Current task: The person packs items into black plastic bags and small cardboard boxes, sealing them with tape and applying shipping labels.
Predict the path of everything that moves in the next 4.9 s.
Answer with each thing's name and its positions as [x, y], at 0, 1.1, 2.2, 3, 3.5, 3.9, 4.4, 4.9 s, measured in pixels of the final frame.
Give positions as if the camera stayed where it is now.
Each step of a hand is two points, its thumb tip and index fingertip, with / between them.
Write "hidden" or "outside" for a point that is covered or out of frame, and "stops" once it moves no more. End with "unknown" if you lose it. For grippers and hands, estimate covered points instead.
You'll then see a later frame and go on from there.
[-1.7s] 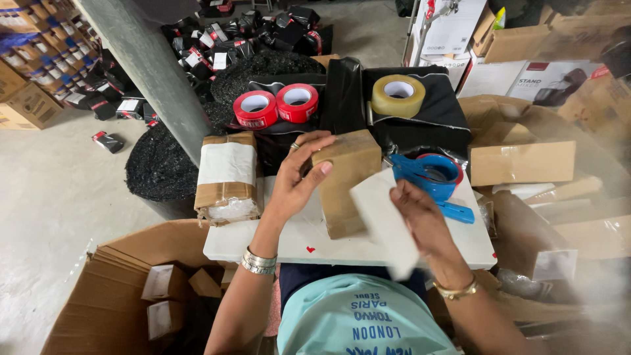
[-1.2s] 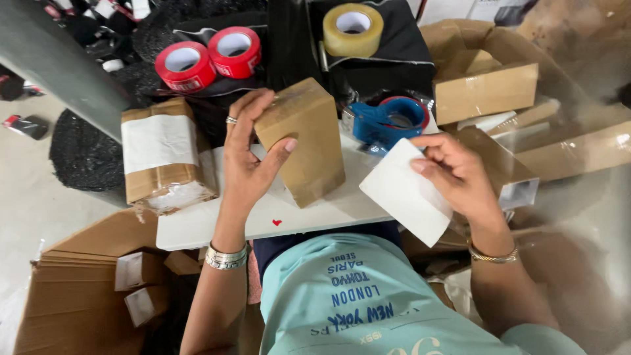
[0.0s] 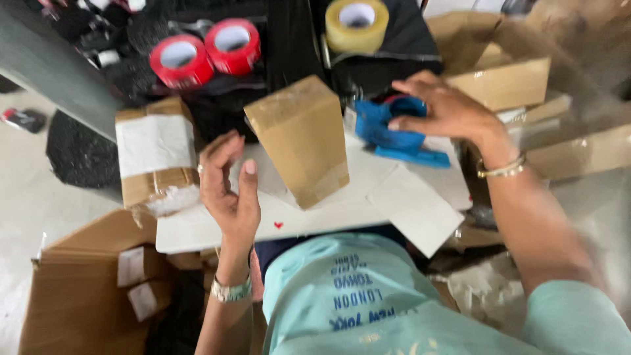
blue tape dispenser with red tape: [396, 128] [402, 152] stops
black plastic mailer bag: hidden [379, 89] [379, 89] [384, 67] [374, 73] [362, 109] [365, 216] [411, 257]
left hand: [250, 158]/[237, 138] [248, 167]/[248, 157] [253, 178]/[255, 169] [255, 179]/[258, 173] [276, 183]/[279, 174] [353, 170]/[303, 107] [269, 322]/[279, 328] [327, 248]/[318, 260]
right hand: [396, 126]/[397, 87] [407, 92]/[407, 89] [416, 111]/[417, 107] [436, 50]/[438, 46] [402, 41]/[406, 39] [346, 156]/[364, 136] [422, 184]/[412, 163] [482, 181]/[468, 178]

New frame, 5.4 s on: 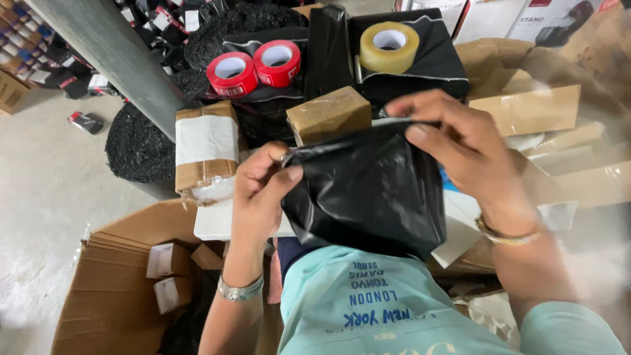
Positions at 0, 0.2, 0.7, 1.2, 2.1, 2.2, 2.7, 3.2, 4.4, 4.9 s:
black plastic mailer bag: [365, 192] [355, 167] [377, 197] [400, 222] [338, 168] [343, 166] [328, 187] [346, 183] [322, 196] [320, 200]
left hand: [298, 181]/[292, 180] [286, 139]/[278, 136] [303, 153]/[298, 161] [313, 170]/[315, 170] [290, 204]/[284, 182] [297, 204]/[290, 187] [241, 131]/[247, 120] [267, 86]/[262, 89] [285, 241]/[281, 249] [281, 229]/[277, 233]
right hand: [413, 136]/[409, 134] [379, 99]/[374, 99] [387, 121]/[397, 134] [378, 162]/[376, 153] [374, 197]/[374, 183] [368, 202]/[370, 190] [434, 102]/[406, 77] [468, 62]/[457, 40] [390, 238]/[382, 198] [352, 226]/[324, 177]

